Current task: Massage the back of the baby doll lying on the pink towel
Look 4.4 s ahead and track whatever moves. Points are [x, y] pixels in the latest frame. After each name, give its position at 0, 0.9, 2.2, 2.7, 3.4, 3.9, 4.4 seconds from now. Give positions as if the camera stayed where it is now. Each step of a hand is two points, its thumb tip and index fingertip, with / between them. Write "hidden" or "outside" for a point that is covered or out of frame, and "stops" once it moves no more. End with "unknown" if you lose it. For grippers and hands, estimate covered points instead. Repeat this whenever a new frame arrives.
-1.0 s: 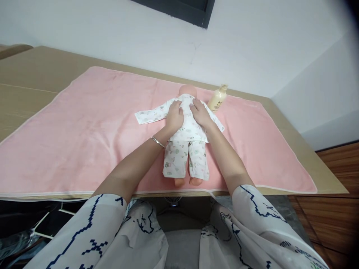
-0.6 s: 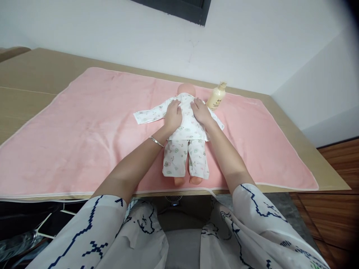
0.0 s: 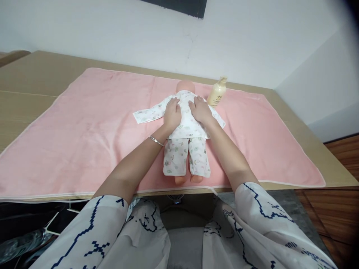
left hand: [179, 104]/[182, 100] [180, 103]/[182, 100] [186, 106]/[184, 98] [184, 102]/[184, 99] [185, 100]/[184, 96] [187, 101]/[184, 97] [189, 106]/[186, 108]
right hand: [190, 101]/[194, 97] [185, 103]/[183, 97] [189, 104]/[190, 107] [187, 101]/[189, 104] [191, 98]/[190, 100] [191, 102]/[192, 107] [190, 99]/[191, 103]

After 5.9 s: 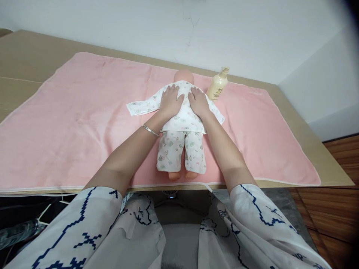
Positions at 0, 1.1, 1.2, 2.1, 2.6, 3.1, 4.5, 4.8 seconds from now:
right hand: [189, 90]/[189, 88] [187, 92]/[186, 89] [187, 91]/[187, 88] [184, 96]/[185, 96] [189, 93]/[189, 92] [188, 95]/[187, 90] [184, 91]/[185, 84] [184, 94]/[182, 88]

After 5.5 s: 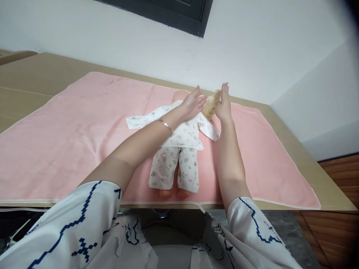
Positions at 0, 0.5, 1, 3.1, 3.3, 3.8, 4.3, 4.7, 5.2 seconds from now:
left hand: [200, 85]/[205, 88] [199, 79]/[207, 86] [184, 86]/[202, 95] unknown
right hand: [214, 96]/[223, 79] [212, 100]/[215, 88] [202, 95]/[205, 84] [208, 109]/[208, 64] [176, 128]/[171, 91] [199, 123]/[180, 71] [164, 161]/[149, 111] [161, 125]/[158, 95] [182, 110]/[181, 105]

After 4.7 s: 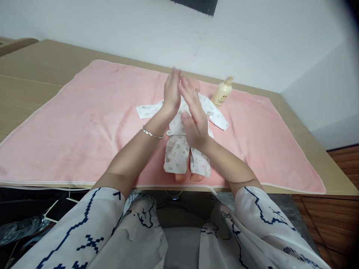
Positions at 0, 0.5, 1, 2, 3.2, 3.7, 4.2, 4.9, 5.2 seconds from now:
left hand: [170, 63]/[184, 68] [186, 95]/[187, 96] [183, 94]/[186, 95] [184, 95]/[187, 97] [189, 100]/[187, 94] [187, 97]/[185, 91] [189, 100]/[183, 91] [183, 91]/[187, 92] [193, 101]/[187, 94]
right hand: [181, 109]/[178, 78] [192, 98]/[190, 93] [193, 96]/[190, 94] [191, 97]/[189, 93] [197, 97]/[194, 92] [193, 96]/[193, 95] [194, 97]/[193, 96] [192, 99]/[192, 101] [195, 97]/[195, 93]

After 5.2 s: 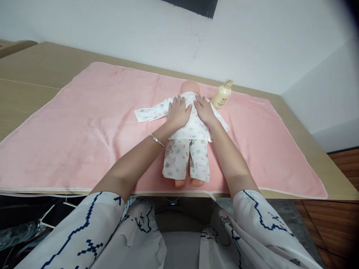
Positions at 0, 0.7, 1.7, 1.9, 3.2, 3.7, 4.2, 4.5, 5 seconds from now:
right hand: [195, 100]/[195, 96] [191, 104]/[192, 99] [192, 106]/[194, 99] [193, 105]/[194, 99] [195, 103]/[195, 97] [195, 104]/[194, 99] [190, 105]/[191, 108] [194, 102]/[193, 103] [192, 104]/[191, 105]

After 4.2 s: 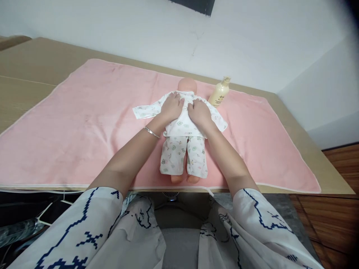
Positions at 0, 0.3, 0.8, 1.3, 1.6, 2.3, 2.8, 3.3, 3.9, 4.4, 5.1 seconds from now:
right hand: [188, 102]/[189, 106] [192, 100]/[192, 101] [190, 101]/[189, 102] [191, 100]/[193, 95] [191, 100]/[193, 95] [188, 103]/[190, 100] [187, 102]/[190, 104] [191, 100]/[191, 96] [189, 100]/[190, 96] unknown

